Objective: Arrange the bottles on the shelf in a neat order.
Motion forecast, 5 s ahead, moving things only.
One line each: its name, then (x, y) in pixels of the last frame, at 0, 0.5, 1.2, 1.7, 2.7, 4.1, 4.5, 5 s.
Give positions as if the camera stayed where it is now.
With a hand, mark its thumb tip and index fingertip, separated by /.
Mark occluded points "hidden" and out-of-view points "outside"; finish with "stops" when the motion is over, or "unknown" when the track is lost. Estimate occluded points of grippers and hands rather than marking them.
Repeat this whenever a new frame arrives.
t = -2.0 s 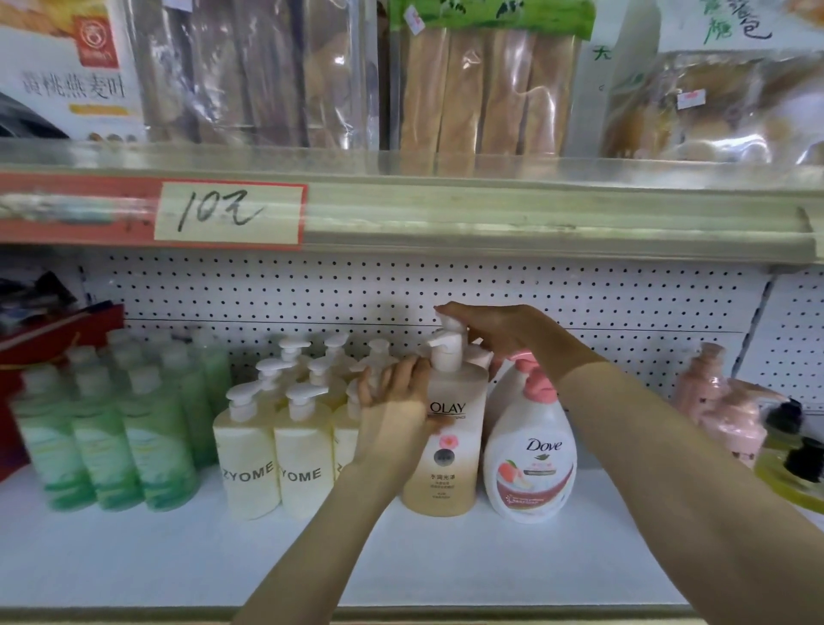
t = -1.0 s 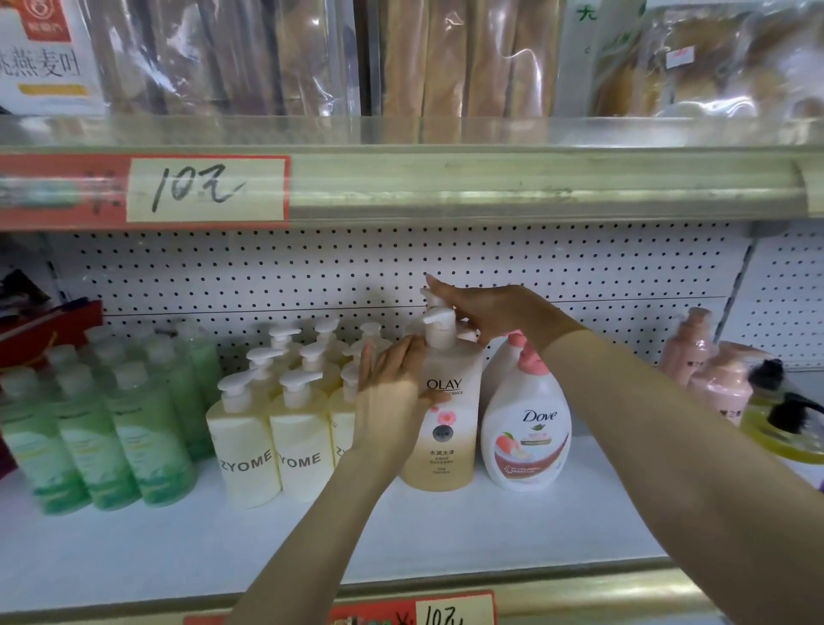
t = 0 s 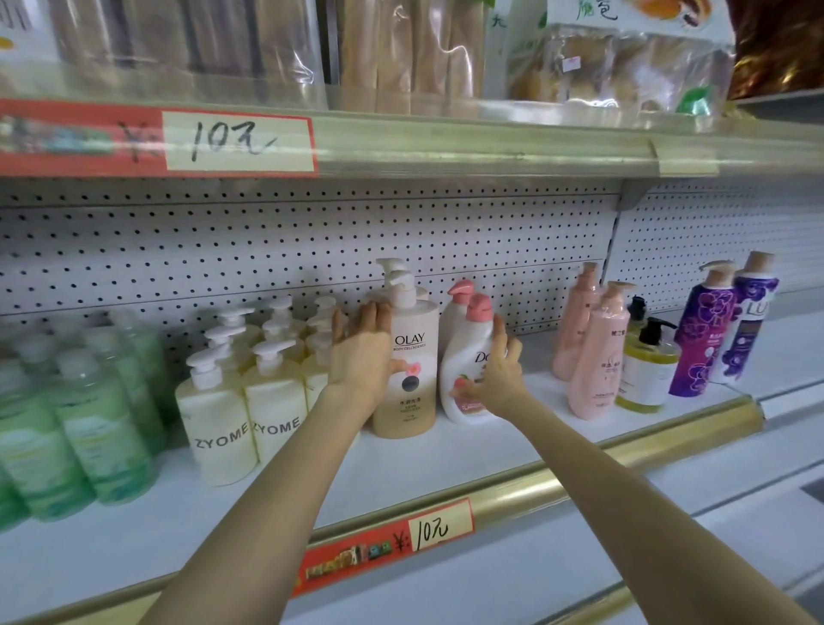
pale pink pump bottle: (599, 354) (599, 354) (598, 344) (547, 344) (534, 351) stops
pale pink pump bottle: (575, 322) (575, 322) (575, 322) (575, 322) (575, 322) (583, 324) (581, 318) (552, 288)
left hand: (412, 357)/(380, 291) (416, 349)/(380, 294) (430, 370)/(377, 303) (427, 374)/(376, 305) (427, 369)/(373, 301) (425, 374)/(370, 307) (424, 373)/(371, 308) (430, 360)/(373, 296)
right hand: (454, 386)/(496, 321) (460, 376)/(496, 319) (576, 389)/(618, 324) (529, 392)/(565, 324) (609, 254)/(613, 254) (547, 266)/(542, 280) (560, 264)/(556, 277) (538, 263)/(518, 285)

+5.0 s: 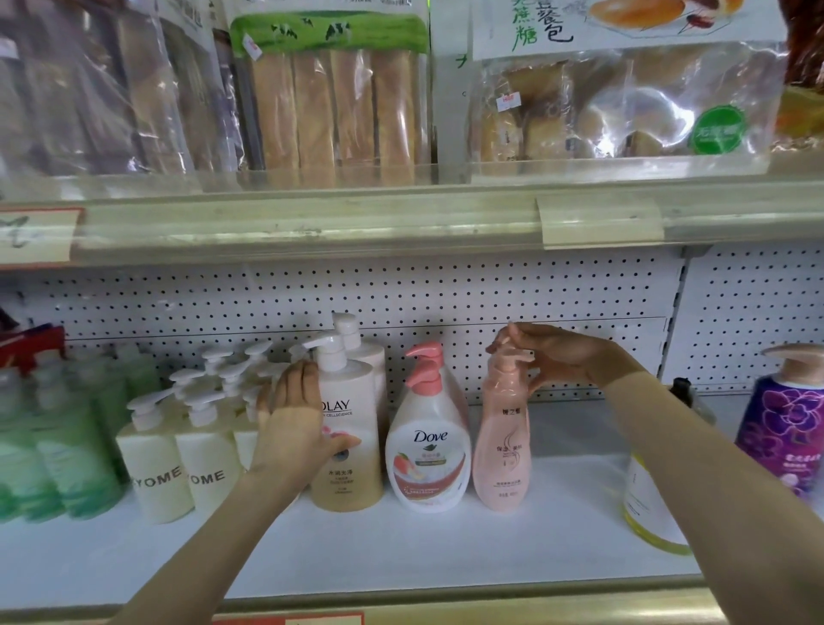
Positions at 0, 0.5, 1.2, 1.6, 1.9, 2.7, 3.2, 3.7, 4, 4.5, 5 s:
yellow bottle with black pump: (654, 503) (654, 503) (654, 503) (654, 503) (654, 503) (654, 503) (672, 497) (643, 482) (598, 467) (586, 464) (586, 464)
left hand: (361, 432)/(305, 355) (358, 437)/(305, 360) (358, 437)/(305, 359) (355, 441)/(307, 364) (357, 439)/(308, 361) (353, 445)/(305, 366) (350, 450)/(305, 368) (418, 398)/(346, 337) (515, 397)/(479, 334) (518, 378)/(489, 357) (517, 382)/(486, 349)
right hand: (498, 332)/(492, 352) (497, 319)/(478, 348) (477, 496)/(520, 420) (474, 492)/(517, 420) (477, 487)/(518, 416) (587, 458)/(618, 409) (631, 480)/(723, 447) (611, 474)/(669, 435) (574, 469)/(618, 425) (571, 469)/(601, 418) (647, 394)/(633, 405)

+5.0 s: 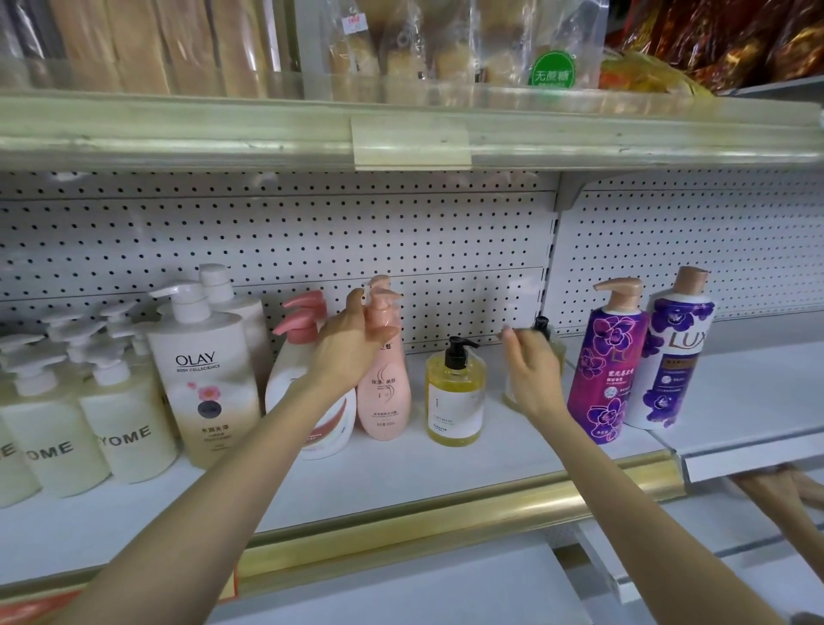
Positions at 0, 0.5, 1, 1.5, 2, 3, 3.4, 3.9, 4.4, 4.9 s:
yellow bottle with black pump: (536, 361) (532, 373) (532, 371) (503, 369) (470, 346) (430, 345) stops
left hand: (392, 326)/(365, 296) (463, 397)/(460, 357) (477, 374)/(453, 353) (478, 378)/(451, 345) (480, 381)/(455, 352) (475, 387)/(450, 343) (464, 394)/(448, 354) (461, 389)/(442, 347) (461, 388)/(442, 353) (457, 384)/(439, 334)
right hand: (506, 329)/(497, 342) (534, 329)/(545, 327) (544, 323)/(544, 326) (500, 322)/(505, 340) (461, 314)/(460, 339) (484, 319)/(451, 337) (451, 422)/(461, 373) (450, 418)/(463, 369) (446, 412)/(458, 372) (466, 416)/(487, 382)

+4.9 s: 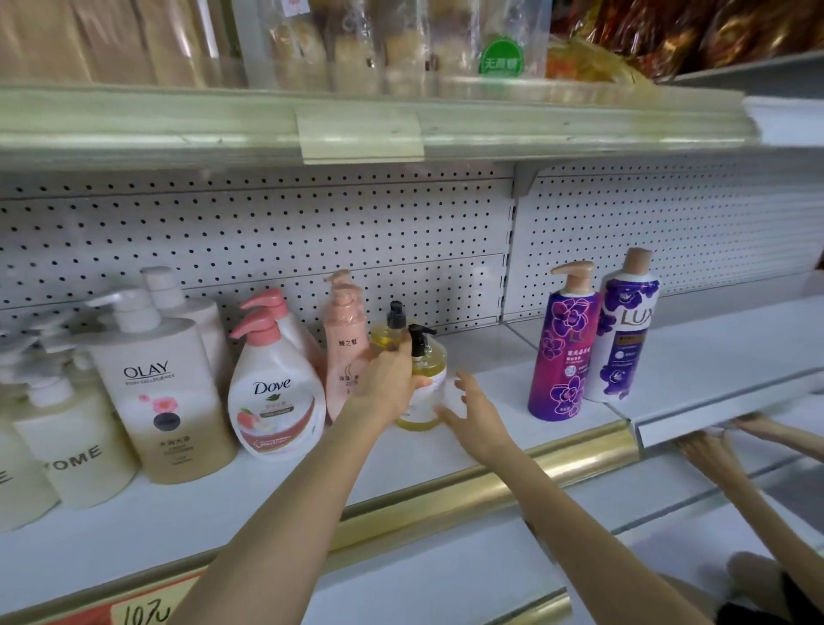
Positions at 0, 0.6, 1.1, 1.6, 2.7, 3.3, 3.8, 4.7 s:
magenta Lux pump bottle: (564, 349) (564, 349) (561, 349) (540, 347) (469, 343) stops
white and purple Lux bottle: (622, 331) (622, 331) (622, 331) (622, 331) (622, 331) (622, 331) (617, 330) (518, 326)
left hand: (426, 374)/(405, 325) (428, 376)/(411, 337) (453, 354)/(427, 317) (436, 378)/(428, 321) stops
right hand: (436, 405)/(455, 370) (538, 331)/(607, 297) (533, 392)/(593, 315) (515, 393)/(569, 325) (449, 386)/(498, 320) (543, 320)/(599, 279) (589, 362)/(632, 312) (498, 362)/(531, 304)

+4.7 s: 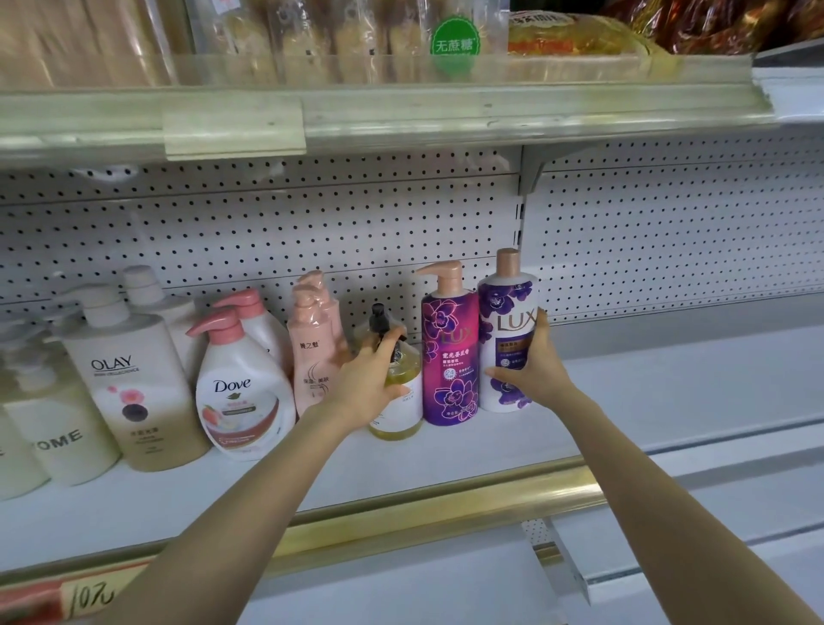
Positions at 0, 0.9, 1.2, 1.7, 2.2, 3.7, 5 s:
left hand: (405, 385)/(401, 322) (460, 318)/(418, 264) (473, 325)/(415, 273) (466, 325)/(450, 306) (466, 327)/(450, 306) (414, 419)/(359, 373) (317, 364)/(280, 315)
right hand: (484, 372)/(527, 311) (484, 372)/(530, 326) (480, 375)/(526, 324) (480, 388)/(525, 329) (491, 392)/(519, 351) (442, 408)/(540, 370) (339, 396)/(374, 333)

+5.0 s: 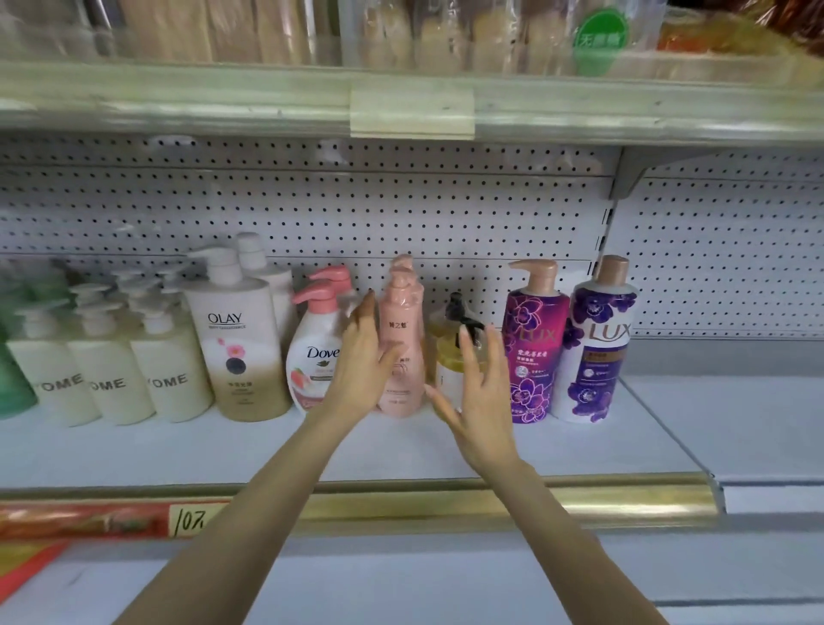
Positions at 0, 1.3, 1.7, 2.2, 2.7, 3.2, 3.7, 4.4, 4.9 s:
left hand: (402, 344)/(371, 293) (316, 388)/(299, 324) (300, 380)/(234, 282) (258, 361)/(182, 284) (225, 359)/(191, 276) (226, 357)/(194, 279) (164, 367)/(99, 297) (62, 378)/(44, 351) (65, 382)/(45, 352)
right hand: (427, 377)/(466, 321) (369, 363)/(407, 313) (314, 373)/(397, 306) (323, 397)/(422, 357) (312, 411)/(410, 368) (313, 406)/(414, 371) (320, 384)/(404, 364) (89, 383)/(189, 331) (85, 383)/(182, 344)

